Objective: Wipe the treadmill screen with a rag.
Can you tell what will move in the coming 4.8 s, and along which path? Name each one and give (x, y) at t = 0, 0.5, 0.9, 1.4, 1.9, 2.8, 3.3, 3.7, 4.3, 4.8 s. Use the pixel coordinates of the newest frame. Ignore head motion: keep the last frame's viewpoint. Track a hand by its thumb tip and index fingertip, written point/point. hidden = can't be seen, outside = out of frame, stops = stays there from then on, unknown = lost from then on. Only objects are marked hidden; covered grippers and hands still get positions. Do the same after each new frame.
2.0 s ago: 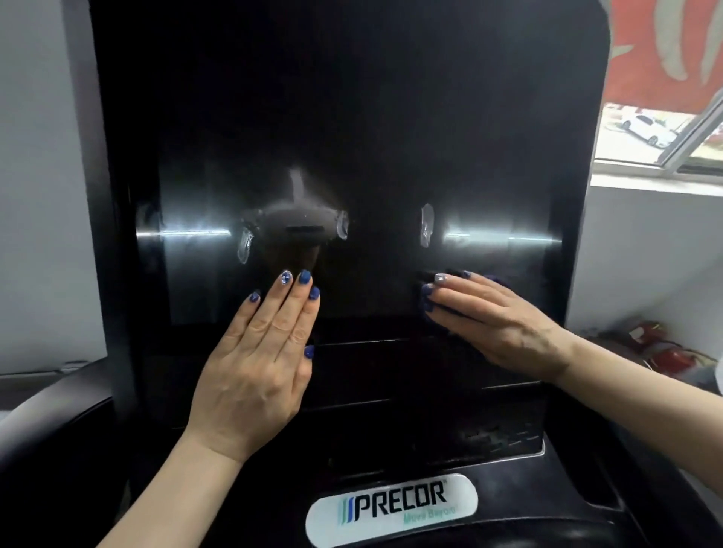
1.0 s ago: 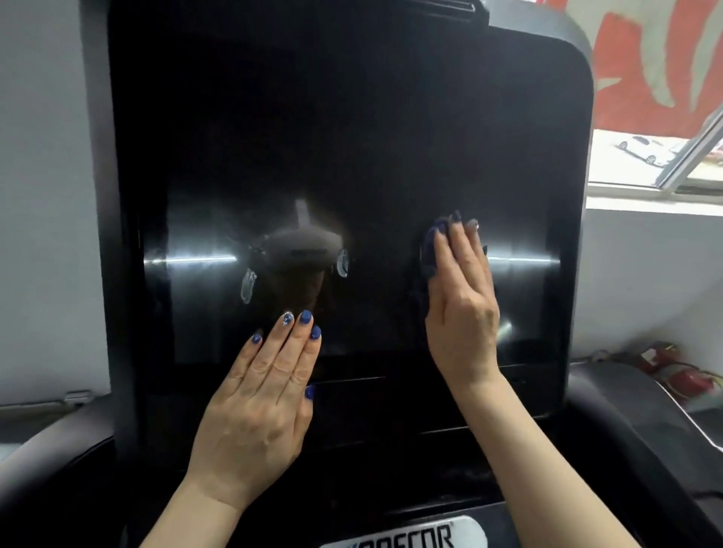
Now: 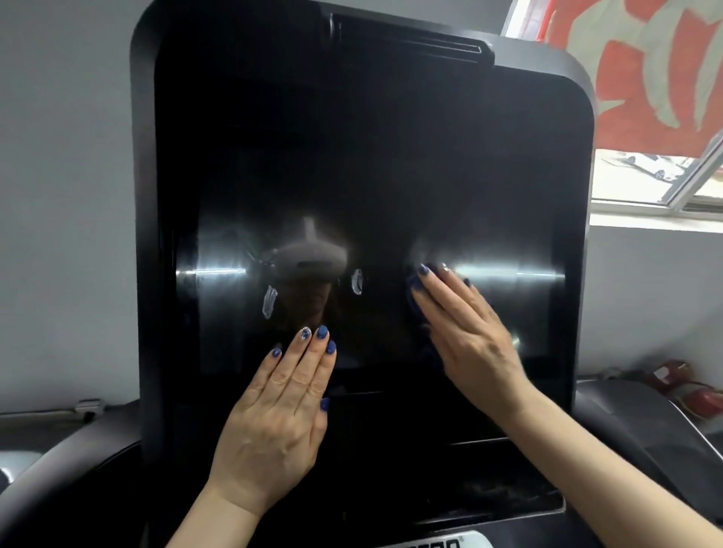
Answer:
blue rag: (434, 307) (444, 293) (432, 274) (406, 267) (414, 280) (419, 351) (395, 354) (375, 271) (374, 258) (352, 287)
left hand: (317, 391)/(320, 340) (317, 390)/(320, 338) (316, 391)/(321, 339) (315, 393)/(323, 341) (314, 388)/(321, 337) (315, 391)/(322, 338) (269, 396)/(277, 344) stops
right hand: (436, 311)/(421, 280) (453, 301)/(432, 269) (437, 276)/(418, 244) (406, 273)/(385, 238) (416, 275)/(390, 249) (386, 383)/(352, 369) (391, 365)/(380, 339) (373, 283)/(368, 255) (380, 264)/(369, 238) (352, 301)/(337, 268)

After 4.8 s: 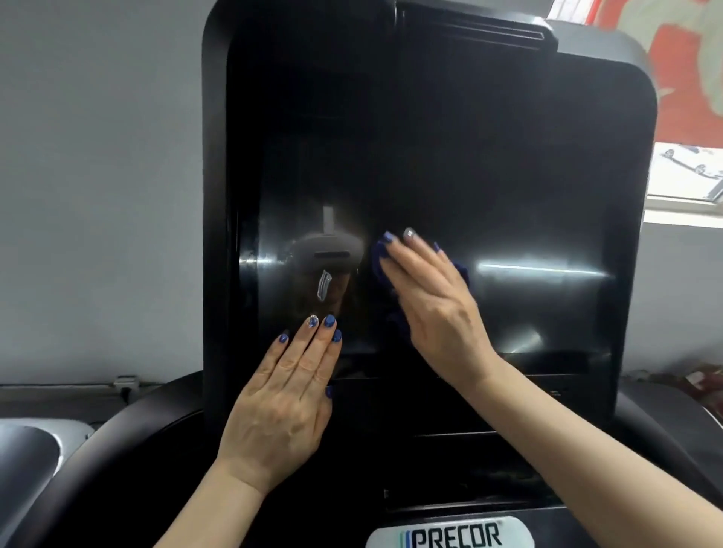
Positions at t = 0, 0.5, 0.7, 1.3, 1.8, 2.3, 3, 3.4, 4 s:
blue rag: (401, 275) (408, 309) (414, 305) (440, 281) (431, 271) (427, 257) (434, 320) (385, 346) (380, 309)
left hand: (322, 378)/(327, 328) (322, 378)/(328, 327) (323, 378)/(328, 327) (322, 380)/(327, 329) (323, 379)/(327, 329) (322, 378)/(328, 327) (300, 386)/(310, 334) (262, 387)/(259, 333) (264, 392)/(258, 335)
right hand: (400, 288)/(387, 255) (403, 326)/(391, 291) (415, 323)/(399, 296) (455, 265)/(459, 244) (422, 291)/(440, 243) (422, 273)/(429, 230) (452, 333)/(424, 299) (405, 359)/(375, 337) (404, 316)/(376, 281)

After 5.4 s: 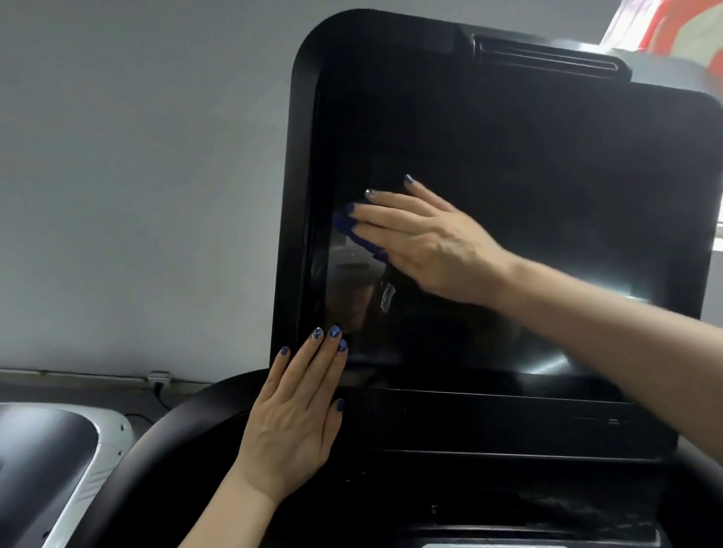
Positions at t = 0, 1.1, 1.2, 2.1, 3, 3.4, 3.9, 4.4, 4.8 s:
blue rag: (364, 232) (366, 239) (355, 245) (363, 306) (413, 340) (393, 355) (345, 365) (335, 367) (317, 269)
left hand: (336, 393)/(337, 339) (332, 394)/(337, 338) (334, 395)/(339, 337) (311, 412)/(307, 353) (304, 412)/(293, 353) (302, 415)/(293, 355) (300, 413)/(292, 358) (298, 417)/(293, 360) (288, 421)/(291, 363)
right hand: (384, 240)/(356, 215) (385, 248)/(363, 216) (371, 261)/(351, 228) (391, 318)/(362, 288) (440, 345)/(406, 322) (421, 362)/(386, 340) (368, 385)/(336, 355) (360, 383)/(329, 355) (326, 285)/(323, 245)

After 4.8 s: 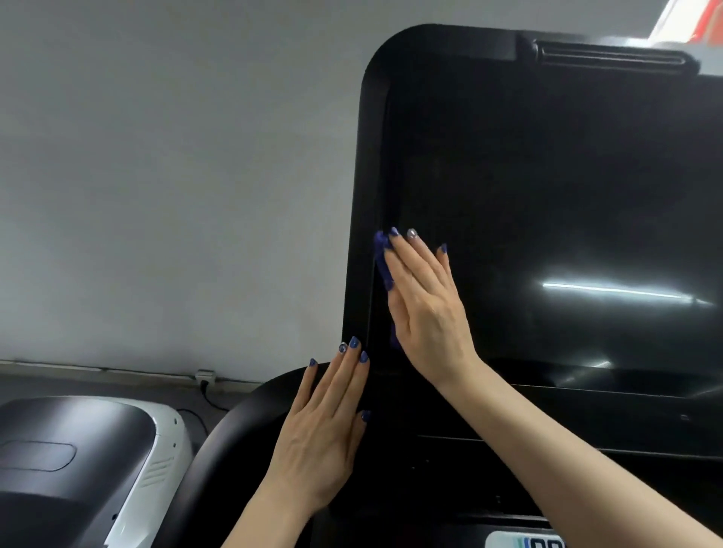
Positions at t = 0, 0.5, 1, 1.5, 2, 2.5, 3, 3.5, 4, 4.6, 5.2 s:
blue rag: (387, 267) (376, 203) (365, 307) (405, 363) (422, 336) (388, 381) (379, 401) (442, 409) (494, 405) (526, 413) (622, 414)
left hand: (361, 407)/(362, 354) (353, 400)/(355, 348) (335, 424)/(345, 372) (350, 422)/(355, 367) (347, 422)/(354, 369) (341, 417)/(348, 364) (338, 419)/(346, 366) (357, 428)/(359, 373) (377, 439)/(381, 385) (444, 449)/(443, 393) (505, 454)/(508, 401)
right hand: (397, 281)/(392, 244) (374, 215)/(388, 180) (365, 323)/(377, 287) (427, 379)/(410, 341) (439, 358)/(432, 318) (409, 399)/(396, 360) (398, 419)/(383, 383) (472, 424)/(446, 392) (521, 416)/(500, 383) (556, 426)/(533, 396) (652, 425)/(627, 392)

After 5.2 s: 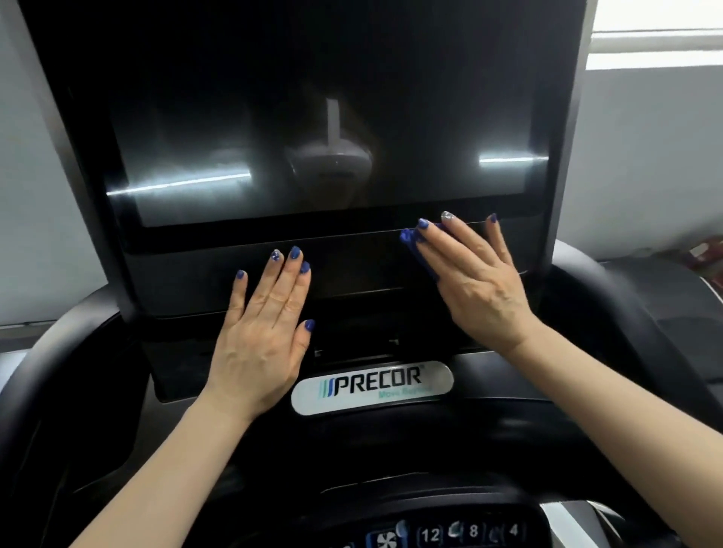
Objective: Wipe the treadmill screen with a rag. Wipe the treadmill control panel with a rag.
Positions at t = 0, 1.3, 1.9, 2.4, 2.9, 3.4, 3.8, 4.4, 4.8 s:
blue rag: (420, 251) (479, 275) (465, 274) (380, 286) (302, 293) (263, 299) (186, 307) (131, 327) (141, 363)
left hand: (303, 312)/(298, 259) (339, 301)/(341, 250) (277, 314)/(264, 259) (261, 320)/(254, 264) (184, 330)/(174, 274) (133, 334)/(128, 278) (130, 350)/(123, 295) (141, 413)/(148, 360) (138, 443)/(146, 401)
right hand: (448, 256)/(423, 227) (486, 291)/(453, 271) (476, 296)/(439, 277) (398, 300)/(356, 295) (320, 312)/(278, 301) (285, 314)/(241, 306) (210, 321)/(162, 314) (166, 329)/(131, 319) (177, 391)/(128, 355)

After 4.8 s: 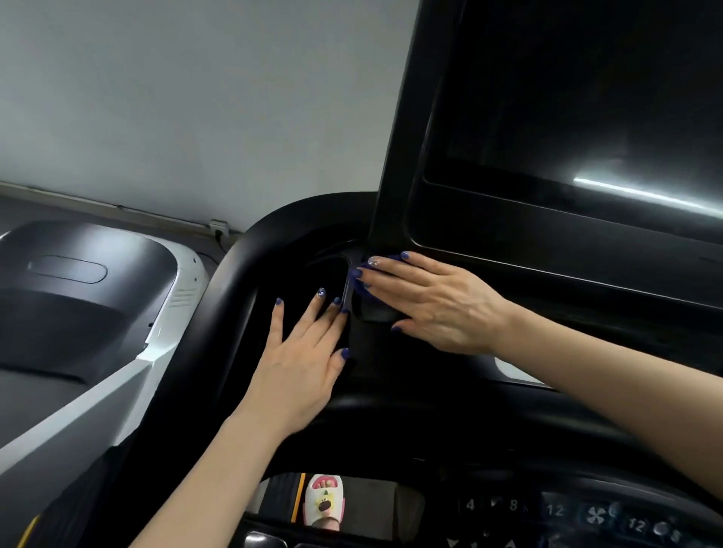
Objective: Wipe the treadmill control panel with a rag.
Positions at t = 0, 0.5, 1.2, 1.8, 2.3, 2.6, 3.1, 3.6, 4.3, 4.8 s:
blue rag: (371, 280) (375, 292) (372, 312) (395, 312) (435, 312) (457, 315) (479, 320) (535, 333) (505, 321) (537, 325)
left hand: (342, 349)/(338, 315) (366, 373)/(351, 330) (369, 377)/(351, 331) (387, 385)/(375, 335) (399, 386)/(388, 335) (405, 387)/(392, 334) (443, 385)/(427, 332) (445, 383)/(430, 333) (451, 389)/(442, 330) (491, 384)/(485, 333)
right hand: (392, 316)/(365, 269) (408, 326)/(378, 289) (396, 348)/(368, 297) (417, 354)/(390, 300) (468, 355)/(443, 303) (490, 359)/(465, 301) (511, 365)/(481, 303) (576, 375)/(538, 312) (546, 350)/(513, 311) (594, 352)/(558, 329)

